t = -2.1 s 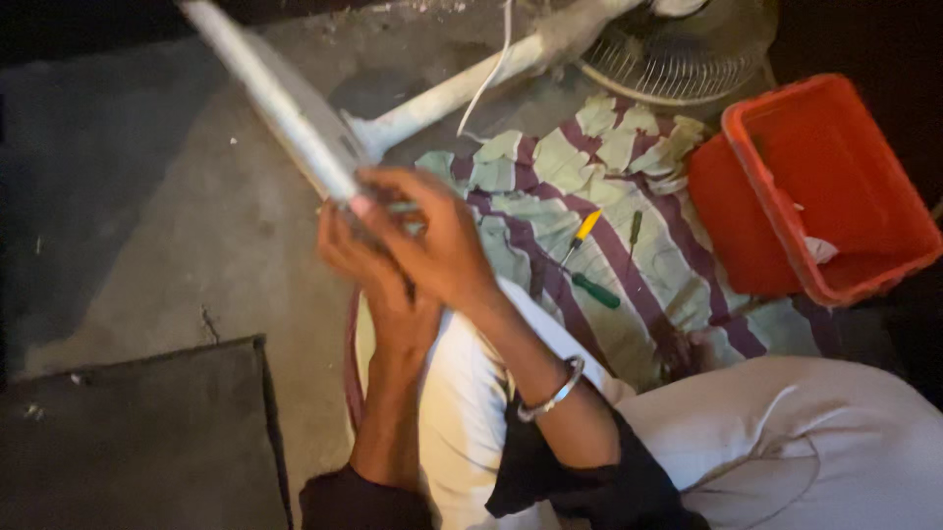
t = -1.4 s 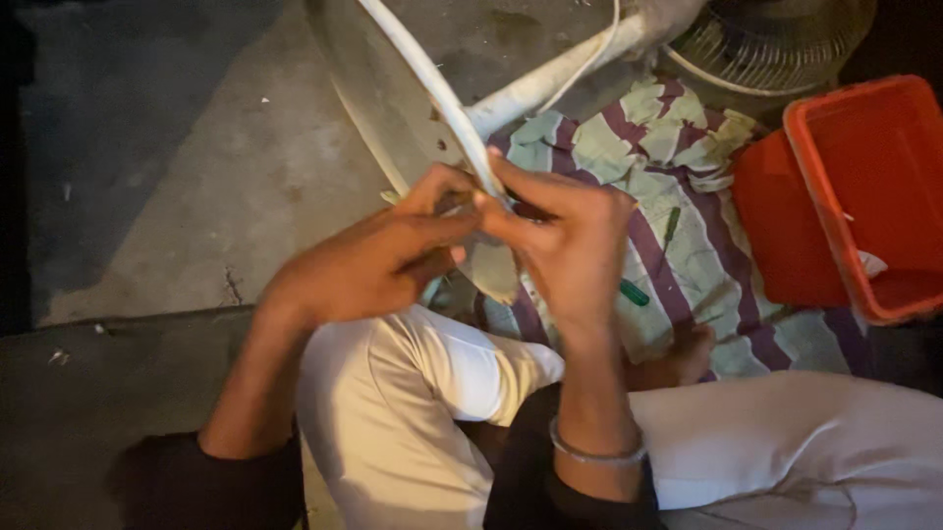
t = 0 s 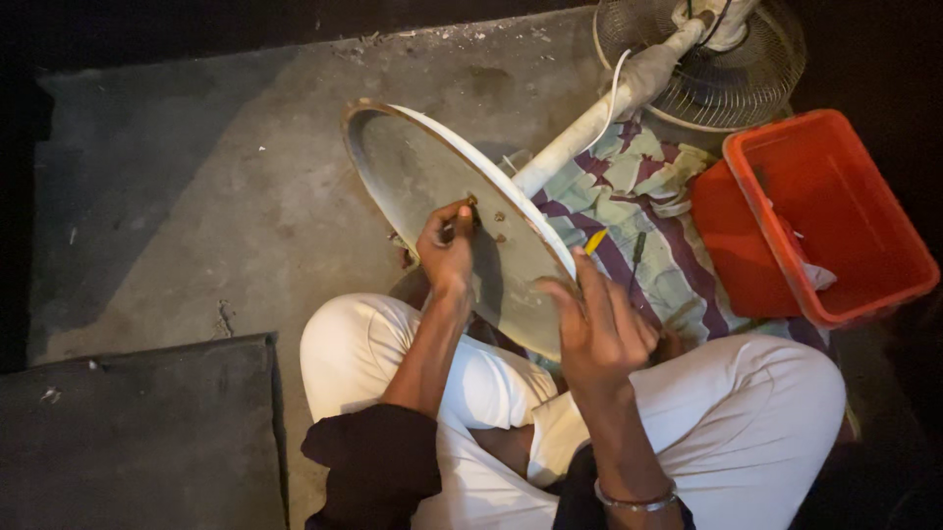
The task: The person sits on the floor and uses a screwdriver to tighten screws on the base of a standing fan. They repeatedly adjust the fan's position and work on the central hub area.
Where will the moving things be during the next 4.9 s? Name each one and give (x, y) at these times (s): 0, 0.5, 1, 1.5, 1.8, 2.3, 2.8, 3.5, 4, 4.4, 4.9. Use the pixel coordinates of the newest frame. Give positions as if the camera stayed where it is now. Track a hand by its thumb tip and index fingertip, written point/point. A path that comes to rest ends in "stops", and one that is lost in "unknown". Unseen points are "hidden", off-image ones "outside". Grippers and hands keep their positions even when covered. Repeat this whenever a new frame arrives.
white standing fan: (567, 147) (570, 148) (556, 140) (556, 155) (568, 160) (568, 152) (569, 163) (581, 162) (588, 158) (595, 175) (607, 179)
left hand: (468, 210)/(467, 205) (481, 217)/(479, 216) (474, 209)/(476, 212) (475, 213)/(476, 214) (480, 213)/(483, 215) (485, 215)/(485, 222) (496, 226)/(496, 228) (514, 230)/(509, 234) (514, 236)/(511, 237) (526, 258)/(529, 259) (543, 270)/(547, 269)
right hand: (556, 280)/(584, 255) (600, 278)/(613, 258) (568, 284)/(573, 290) (488, 289)/(498, 262) (512, 255)/(500, 249) (518, 249)/(512, 248) (528, 262)/(521, 263) (542, 260)/(533, 265) (548, 264)/(543, 267) (564, 281)/(558, 287) (587, 288)/(580, 296)

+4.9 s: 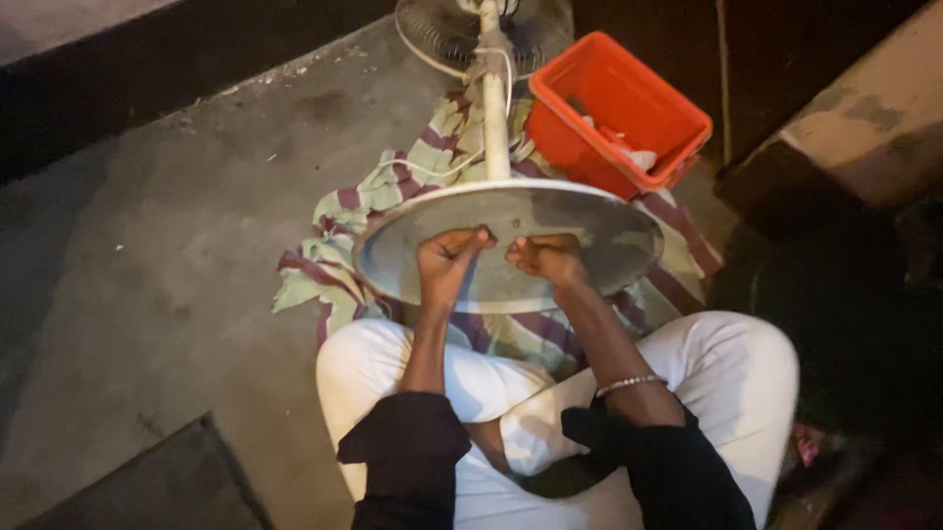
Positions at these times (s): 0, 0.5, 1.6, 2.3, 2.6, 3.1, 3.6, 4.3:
white standing fan: (497, 144) (523, 153) (521, 151) (511, 135) stops
left hand: (483, 237)/(484, 236) (515, 248)/(518, 239) (509, 242)/(513, 240) (465, 260)/(456, 254) (436, 192)/(430, 182) (441, 136)/(440, 131) (444, 239)/(455, 227) (430, 266)/(433, 262)
right hand: (519, 240)/(515, 250) (558, 244)/(548, 253) (553, 238)/(554, 261) (515, 260)/(525, 251) (526, 181)/(532, 167) (523, 145)/(526, 144) (534, 228)/(523, 220) (544, 232)/(538, 226)

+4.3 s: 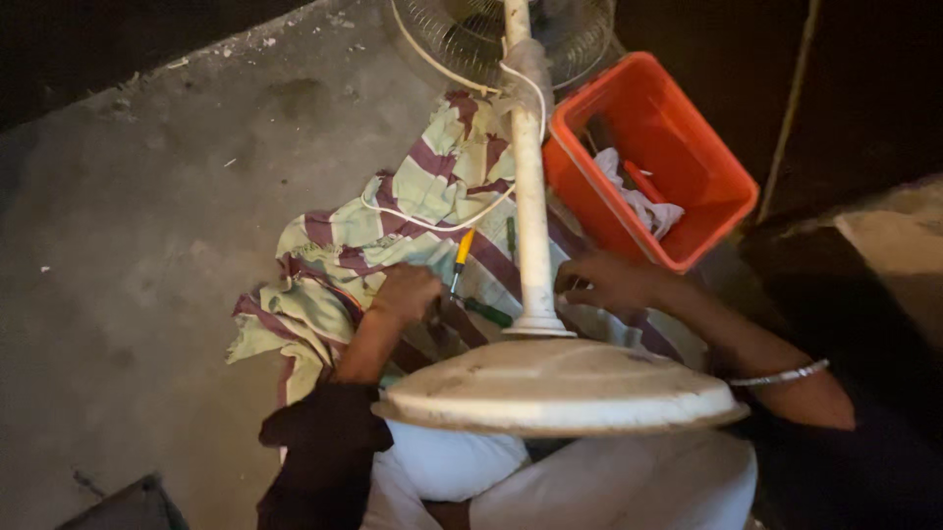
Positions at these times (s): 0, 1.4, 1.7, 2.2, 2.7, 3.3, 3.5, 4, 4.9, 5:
dark metal pliers: (436, 321) (580, 343) (582, 336) (580, 332) (580, 337) (579, 331) (580, 332) (575, 326) (586, 326) (591, 335)
left hand: (430, 305)/(433, 300) (562, 354)/(563, 339) (559, 352)/(561, 329) (551, 336)/(557, 315) (552, 340)/(557, 321) (546, 333)/(546, 312) (544, 333)/(547, 316) (544, 337)/(548, 321) stops
right hand: (566, 302)/(560, 291) (574, 342)/(569, 330) (582, 344)/(574, 332) (578, 345)/(569, 333) (591, 334)/(571, 331) (570, 338)/(582, 322) (592, 326)/(565, 325) (581, 314)/(565, 308) (591, 308)/(576, 329) (599, 308)/(579, 334)

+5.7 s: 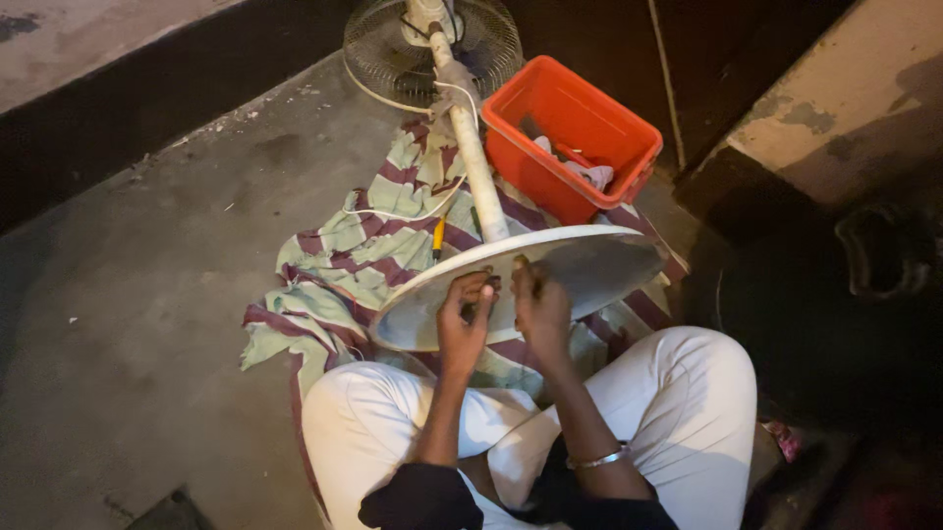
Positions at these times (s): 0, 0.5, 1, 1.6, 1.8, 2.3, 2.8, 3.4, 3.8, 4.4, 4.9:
dark metal pliers: (525, 277) (516, 276) (520, 286) (488, 284) (486, 287) (486, 291) stops
left hand: (488, 290)/(484, 278) (489, 290)/(486, 278) (485, 288)/(484, 278) (473, 286)/(473, 277) (469, 288)/(465, 281) (498, 315)/(482, 288) (498, 314)/(479, 289) (490, 314)/(474, 289) (496, 314)/(479, 291) (496, 316)/(479, 294) (500, 315)/(485, 297)
right hand: (522, 267)/(519, 289) (516, 268)/(504, 280) (516, 281)/(511, 290) (493, 276)/(480, 292) (491, 274)/(478, 289) (484, 272)/(468, 283) (496, 273)/(471, 283) (483, 274)/(472, 283) (498, 283)/(478, 293) (498, 281)/(479, 294) (490, 288)/(483, 294)

